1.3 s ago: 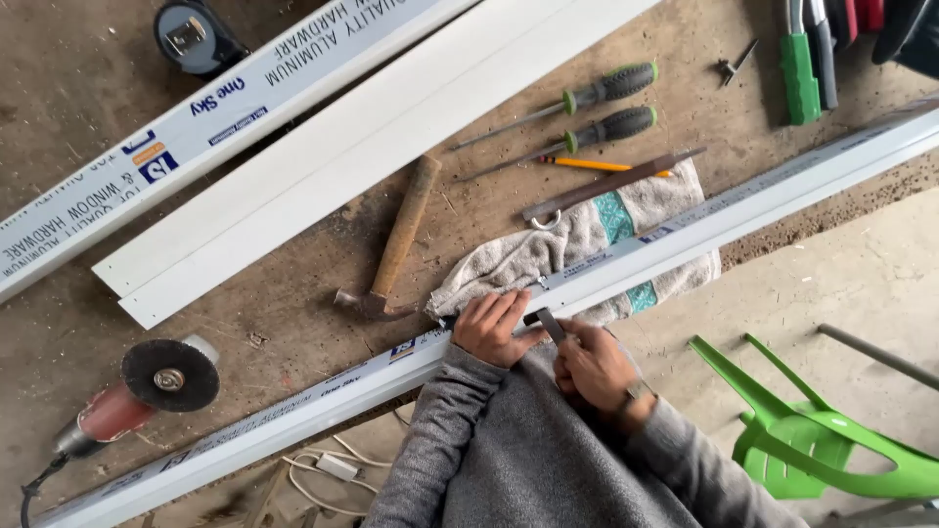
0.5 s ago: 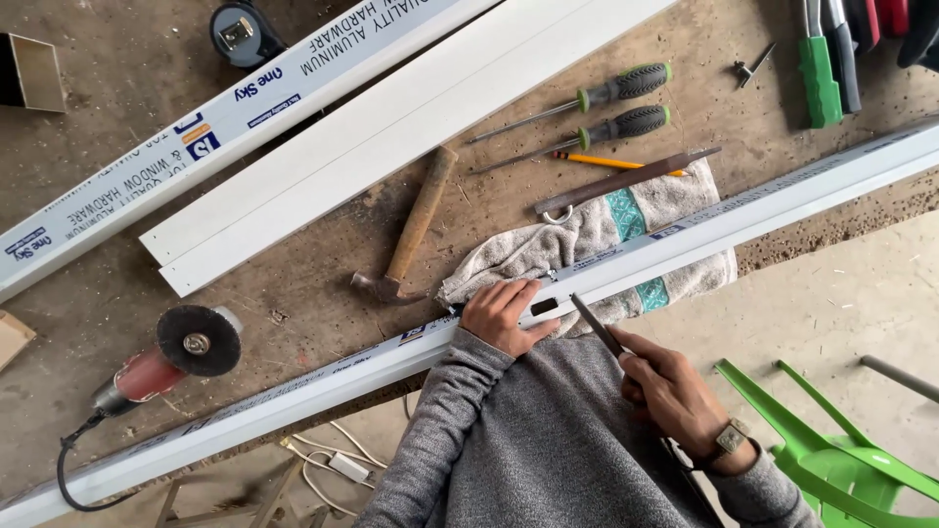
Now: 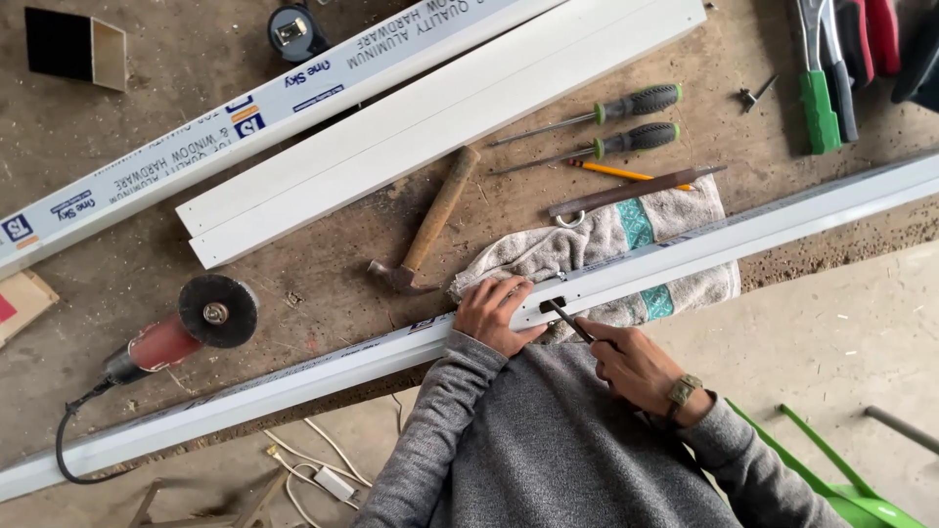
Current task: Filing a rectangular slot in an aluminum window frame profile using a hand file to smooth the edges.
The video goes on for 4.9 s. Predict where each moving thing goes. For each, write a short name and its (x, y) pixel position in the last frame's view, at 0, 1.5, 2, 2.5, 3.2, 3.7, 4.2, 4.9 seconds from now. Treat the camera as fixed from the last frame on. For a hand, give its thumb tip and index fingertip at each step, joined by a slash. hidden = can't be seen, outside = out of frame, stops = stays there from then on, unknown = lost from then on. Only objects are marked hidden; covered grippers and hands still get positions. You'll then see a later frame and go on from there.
flat steel hand file: (590, 337) (554, 314) (549, 313) (596, 305) (561, 313) (560, 310) (644, 315) (793, 325)
right hand: (598, 343)/(579, 321) (556, 325)/(565, 334) (555, 328)/(555, 329) (624, 324)/(596, 308) (580, 327)/(563, 322) (572, 327)/(573, 336) (667, 336)/(641, 310) (767, 344)/(765, 336)

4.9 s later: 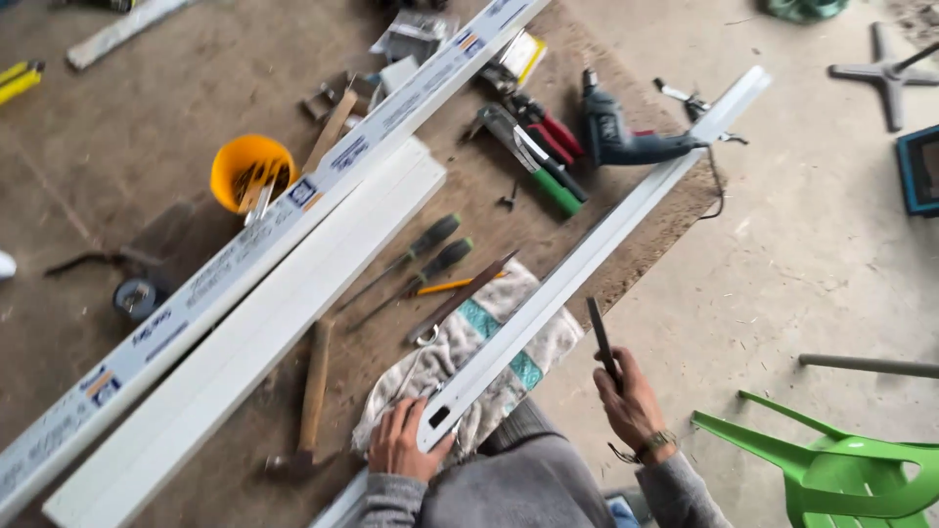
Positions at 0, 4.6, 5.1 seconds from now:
long white aluminum profile with slot: (439, 417) outside outside
left hand: (449, 435)/(426, 400) outside outside

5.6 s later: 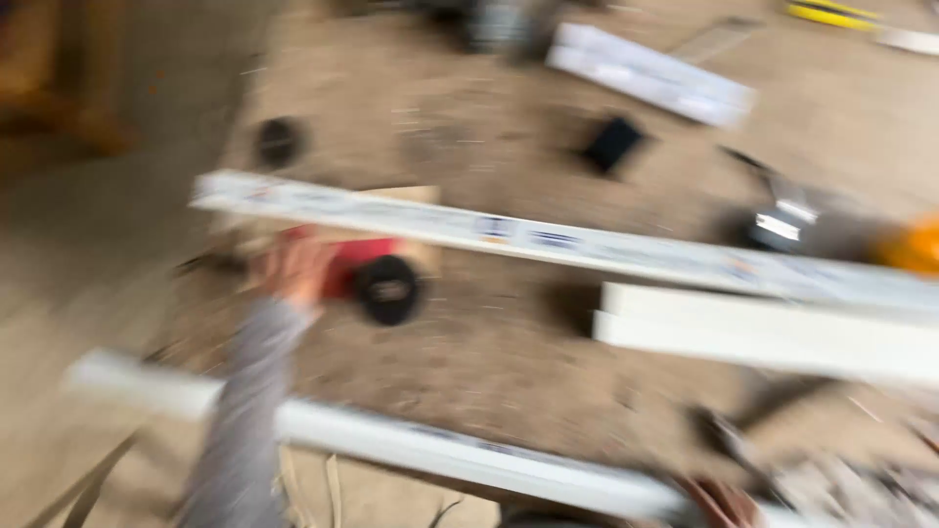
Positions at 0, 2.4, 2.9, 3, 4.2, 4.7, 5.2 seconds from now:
red angle grinder: (349, 271) hidden hidden hidden (398, 313) stops
left hand: (318, 303)/(337, 255) outside outside outside outside outside outside

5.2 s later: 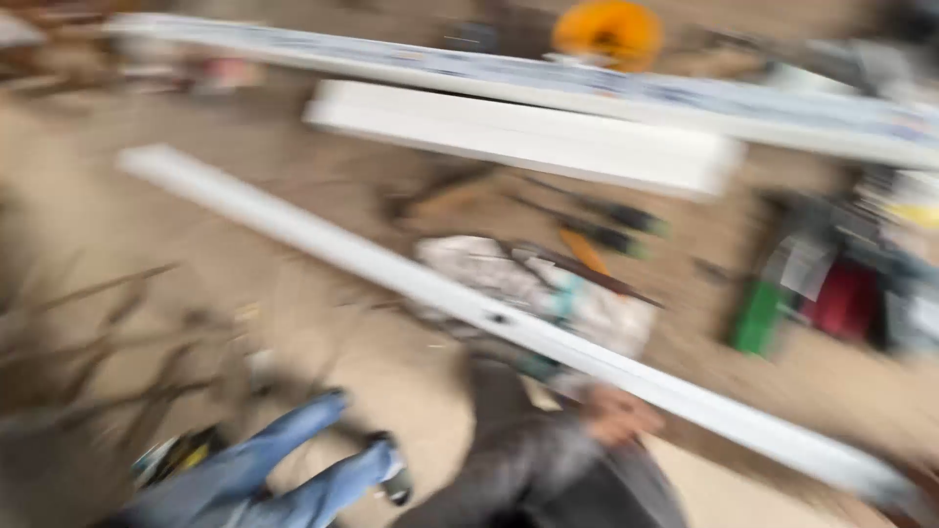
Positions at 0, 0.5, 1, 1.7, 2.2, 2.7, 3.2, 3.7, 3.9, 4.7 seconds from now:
flat steel hand file: (543, 278) (543, 278) (543, 278) (528, 272) (541, 315) (570, 265) (514, 358) (504, 347) (505, 346) (498, 336)
long white aluminum profile with slot: (499, 318) (515, 331) (516, 327) (482, 312) (485, 303) (485, 303) (514, 338) (513, 337) (514, 338) (517, 344)
left hand: (619, 424)/(614, 421) (455, 303)/(452, 296) (439, 304)/(439, 298) (459, 322)/(466, 285) (477, 310)/(490, 257) (503, 280)/(514, 277) (504, 355)/(509, 314) stops
right hand: (863, 497)/(884, 453) (844, 368)/(850, 354) (613, 306)/(618, 280) (524, 278)/(531, 267) (536, 328)/(542, 297) (515, 256)/(516, 246) (512, 381)/(518, 348) (494, 352)/(503, 342) (496, 350)/(505, 342) (487, 341)/(493, 331)

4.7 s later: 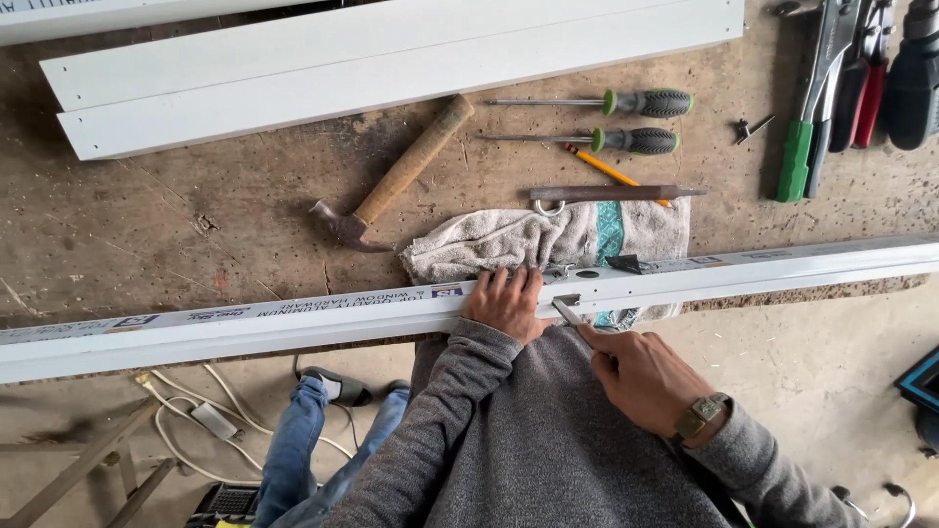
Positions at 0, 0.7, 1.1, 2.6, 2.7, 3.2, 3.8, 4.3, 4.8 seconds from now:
flat steel hand file: (578, 324) (572, 319) (574, 320) (567, 310) (569, 308) (562, 307) (563, 309) (564, 309) (572, 313)
left hand: (550, 314)/(533, 273) (549, 311)/(534, 271) (533, 302)/(527, 275) (547, 318)/(534, 273) (550, 318)/(534, 273) (548, 307)/(535, 272) (544, 299)/(532, 273) (539, 312)/(530, 275) (546, 313)/(536, 270)
right hand: (598, 353)/(577, 327) (574, 358)/(569, 360) (584, 336)/(567, 312) (573, 338)/(557, 313) (579, 347)/(559, 317) (572, 342)/(553, 317) stops

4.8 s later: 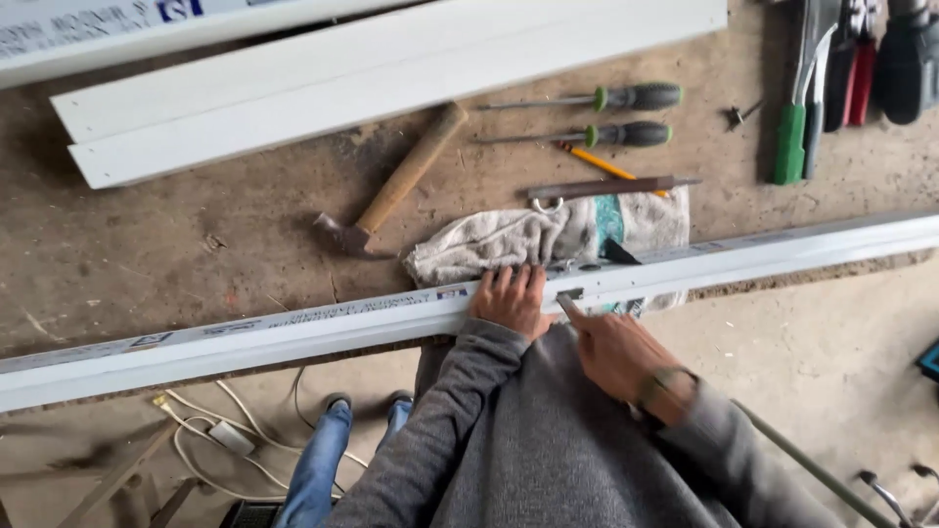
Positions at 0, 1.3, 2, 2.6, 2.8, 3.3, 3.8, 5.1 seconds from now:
flat steel hand file: (572, 309) (599, 319) (588, 320) (572, 311) stops
right hand: (573, 334)/(555, 313) (621, 343)/(593, 320) (608, 343)/(585, 333) (583, 327)/(566, 308) (584, 323)/(566, 304) (579, 332)/(562, 310) stops

